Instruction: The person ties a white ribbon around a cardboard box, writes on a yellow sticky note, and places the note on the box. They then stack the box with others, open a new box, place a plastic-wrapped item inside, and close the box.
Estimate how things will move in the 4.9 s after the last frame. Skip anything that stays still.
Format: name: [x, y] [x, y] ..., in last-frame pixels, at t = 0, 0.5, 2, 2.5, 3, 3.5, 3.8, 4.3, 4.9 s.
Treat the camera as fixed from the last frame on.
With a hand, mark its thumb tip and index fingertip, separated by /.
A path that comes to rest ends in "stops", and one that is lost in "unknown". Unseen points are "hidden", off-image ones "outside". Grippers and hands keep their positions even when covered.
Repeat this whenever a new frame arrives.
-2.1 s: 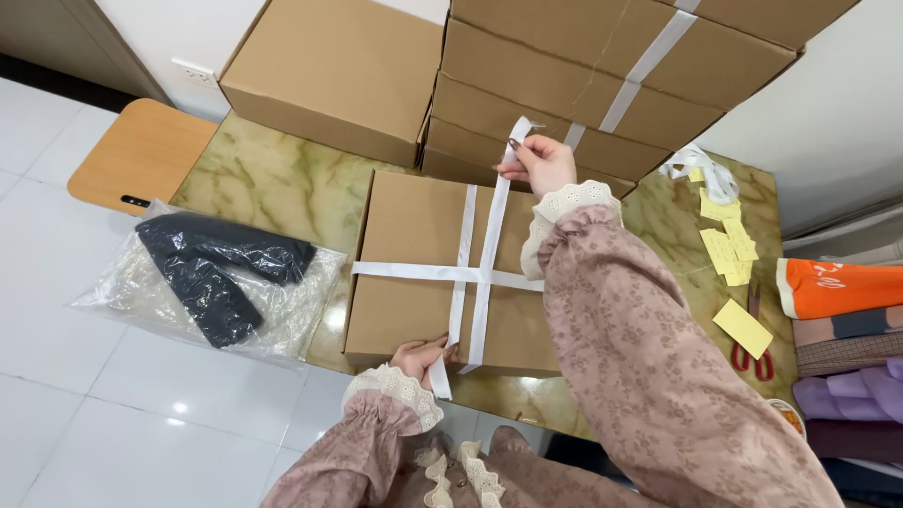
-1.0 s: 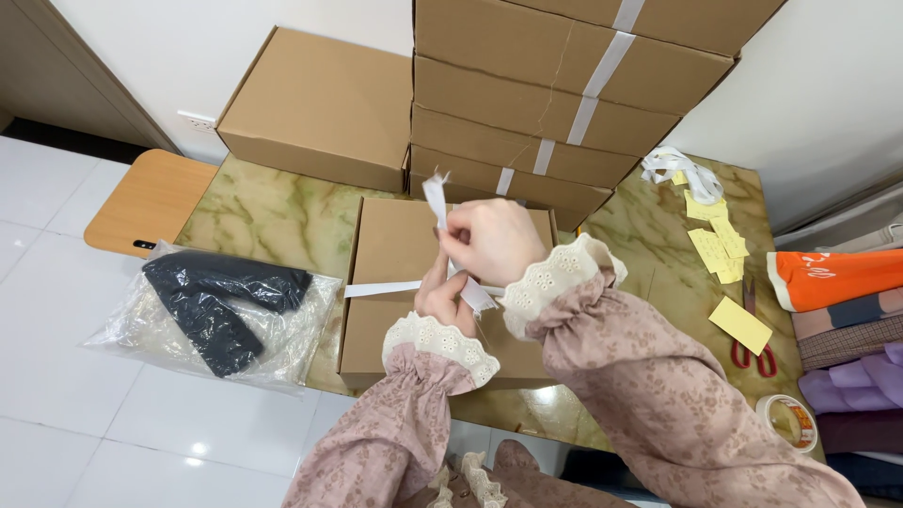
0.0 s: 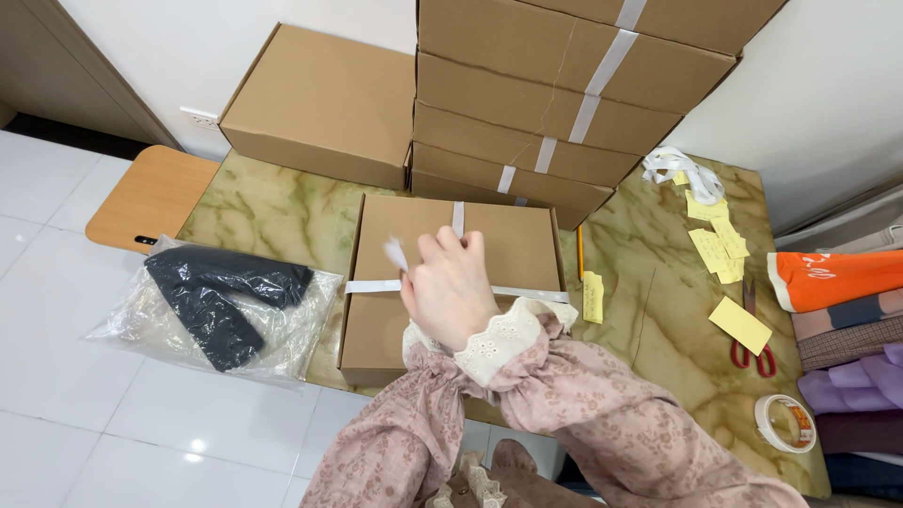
white ribbon: [401, 279] [452, 288] [454, 297] [444, 295] [441, 296] [437, 299] [436, 307] [445, 306] [449, 302]
left hand: [455, 263]/[465, 261] [445, 269]/[456, 272] [419, 291]/[435, 273] [413, 290]/[426, 258] [411, 299]/[413, 265] [406, 303]/[409, 275] [379, 309]/[382, 293] [434, 301]/[449, 291] [440, 295]/[444, 298]
right hand: [407, 279]/[421, 288] [476, 299]/[439, 257] [461, 285]/[464, 294] [439, 281]/[442, 290] [444, 258]/[441, 264] [432, 275]/[432, 283] [432, 277]/[434, 285] [435, 277]/[434, 282] [441, 267]/[440, 276]

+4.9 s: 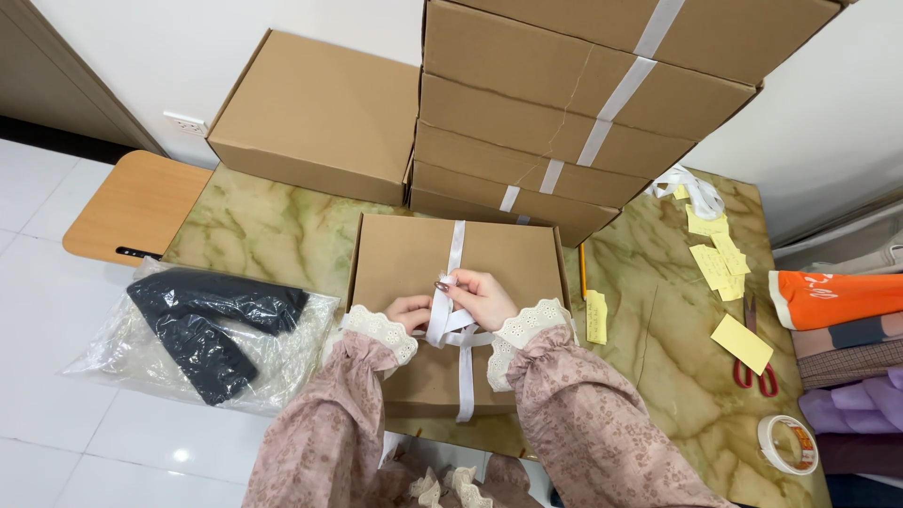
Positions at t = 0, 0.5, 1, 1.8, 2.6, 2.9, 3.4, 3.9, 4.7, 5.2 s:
white ribbon: [450, 323] [451, 319] [454, 316] [460, 313] [457, 325] [461, 324] [466, 318] [467, 311] [462, 318] [461, 320]
left hand: [440, 315]/[444, 318] [437, 319]/[441, 326] [437, 310]/[437, 318] [451, 315]/[447, 324] [450, 307]/[451, 313] [441, 299]/[443, 308] [453, 306]/[449, 308] [408, 308]/[403, 324] [383, 327]/[380, 343] [400, 315]/[394, 334]
right hand: [442, 289]/[442, 298] [448, 283]/[448, 292] [453, 280]/[453, 288] [462, 272]/[461, 280] [460, 286]/[457, 284] [473, 305]/[472, 303] [489, 320]/[489, 329] [561, 306]/[561, 311] [565, 294]/[569, 297] [558, 268]/[560, 271]

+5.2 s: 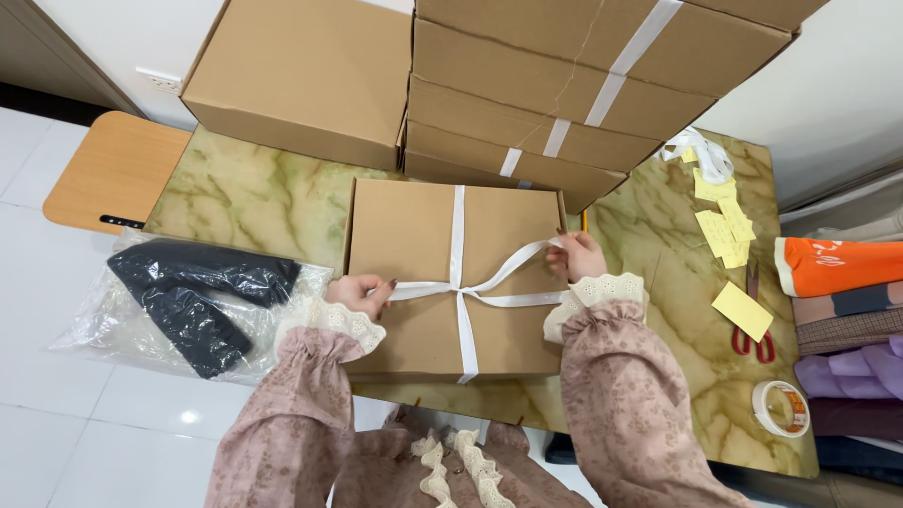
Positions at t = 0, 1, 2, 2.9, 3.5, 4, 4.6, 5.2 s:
white ribbon: [459, 291] [446, 267] [462, 281] stops
left hand: [396, 287]/[389, 307] [432, 253]/[418, 267] [470, 269]/[453, 282] [470, 265]/[466, 294] [457, 251]/[482, 267] [455, 256]/[478, 274] [442, 245]/[430, 279] [455, 245]/[470, 231]
right hand: [559, 237]/[561, 239] [447, 267]/[444, 266] [494, 269]/[488, 243] [480, 254]/[482, 257] [491, 265]/[487, 292] [465, 257]/[458, 260] [485, 275]/[477, 288] [483, 272]/[474, 284]

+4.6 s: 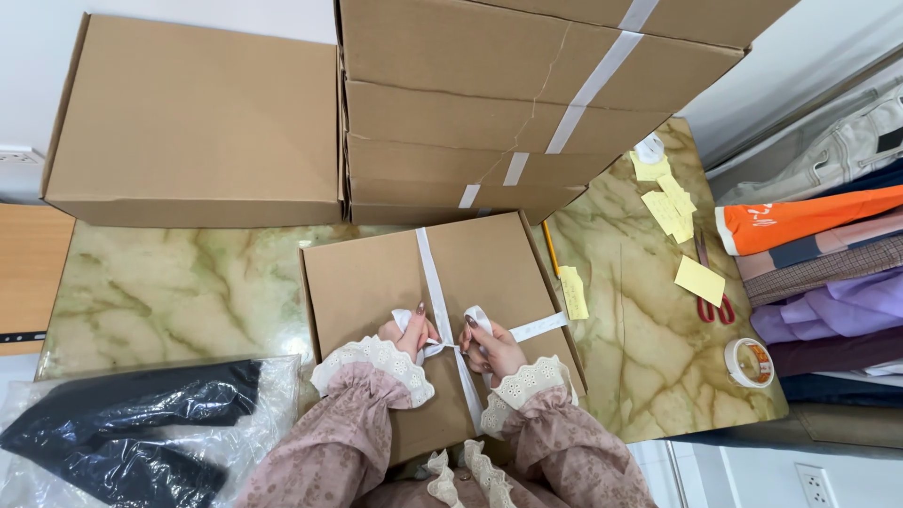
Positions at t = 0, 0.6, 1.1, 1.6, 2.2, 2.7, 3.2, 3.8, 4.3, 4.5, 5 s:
left hand: [424, 309]/[420, 349] [442, 312]/[453, 289] [459, 314]/[473, 316] [462, 319]/[450, 325] [448, 338]/[446, 334] [450, 336]/[441, 341] [454, 330]/[454, 331] [452, 340]/[450, 346] [450, 345]/[437, 354] stops
right hand: [471, 321]/[466, 336] [471, 321]/[464, 335] [456, 332]/[459, 353] [452, 355]/[458, 328] [463, 335]/[461, 332] [462, 323]/[459, 331] [460, 329]/[456, 331] [455, 325]/[451, 320] [460, 315]/[455, 305] [471, 328]/[477, 324] [455, 353]/[459, 354]

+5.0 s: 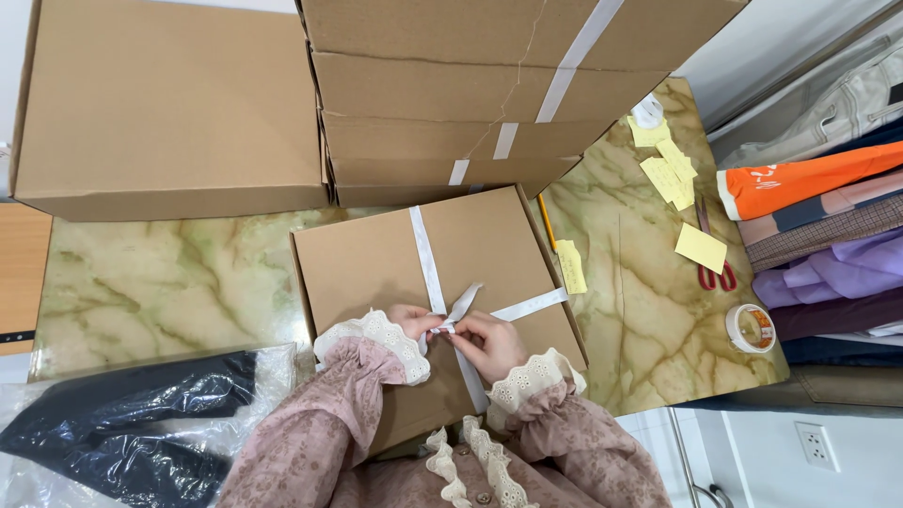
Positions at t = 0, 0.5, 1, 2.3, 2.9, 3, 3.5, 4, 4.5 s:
white ribbon: [447, 327] [446, 325] [448, 324] [451, 323] [499, 311] stops
yellow sticky note with writing: [570, 267] [570, 267] [570, 267] [570, 267] [570, 267] [570, 267] [562, 263] [588, 269] [572, 294]
left hand: [446, 325]/[434, 338] [432, 319]/[430, 338] [420, 321]/[429, 315] [394, 298]/[374, 276] [469, 303]/[455, 276] [481, 305]/[465, 274] [490, 303]/[471, 267] [491, 294]/[471, 266] [556, 299]/[549, 308]
right hand: [449, 337]/[453, 337] [464, 337]/[467, 341] [475, 337]/[476, 342] [514, 311]/[512, 304] [576, 298]/[578, 293] [604, 286]/[609, 283] [559, 275]/[570, 274] [598, 288]/[605, 286] [587, 302]/[595, 309]

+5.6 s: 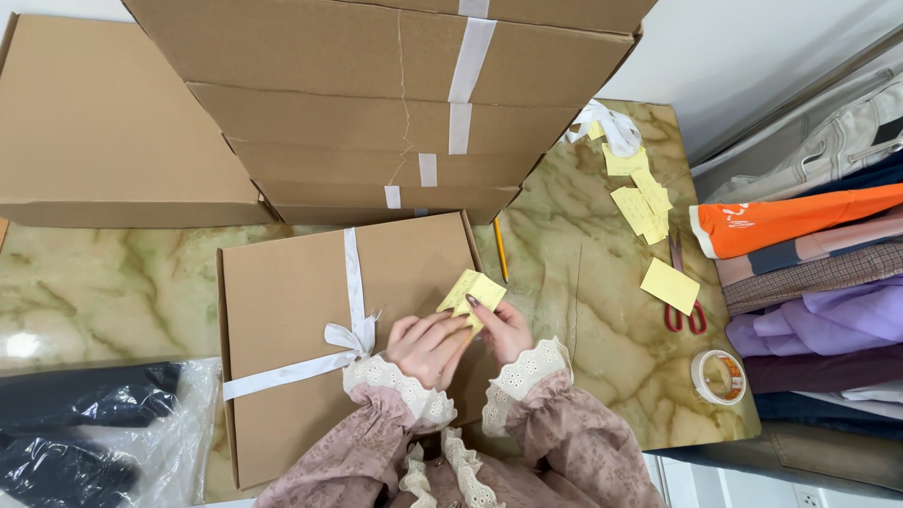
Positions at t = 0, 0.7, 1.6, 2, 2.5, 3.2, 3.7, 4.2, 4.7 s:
yellow sticky note with writing: [473, 298] [463, 321] [463, 352] [457, 338] [447, 338] [442, 341] [449, 346] [436, 313] [428, 326]
left hand: [470, 339]/[471, 337] [450, 334]/[437, 341] [435, 343]/[439, 328] [428, 337]/[437, 330] [407, 331]/[433, 336] [428, 325]/[429, 333] [432, 331]/[428, 344] [398, 325]/[402, 310] [413, 330]/[416, 339]
right hand: [472, 299]/[471, 299] [468, 311]/[468, 304] [479, 336]/[476, 325] [474, 327]/[473, 329] [478, 328]/[467, 338] [475, 360]/[454, 326] [458, 344]/[458, 354] [466, 311]/[454, 308] [448, 324]/[435, 324]

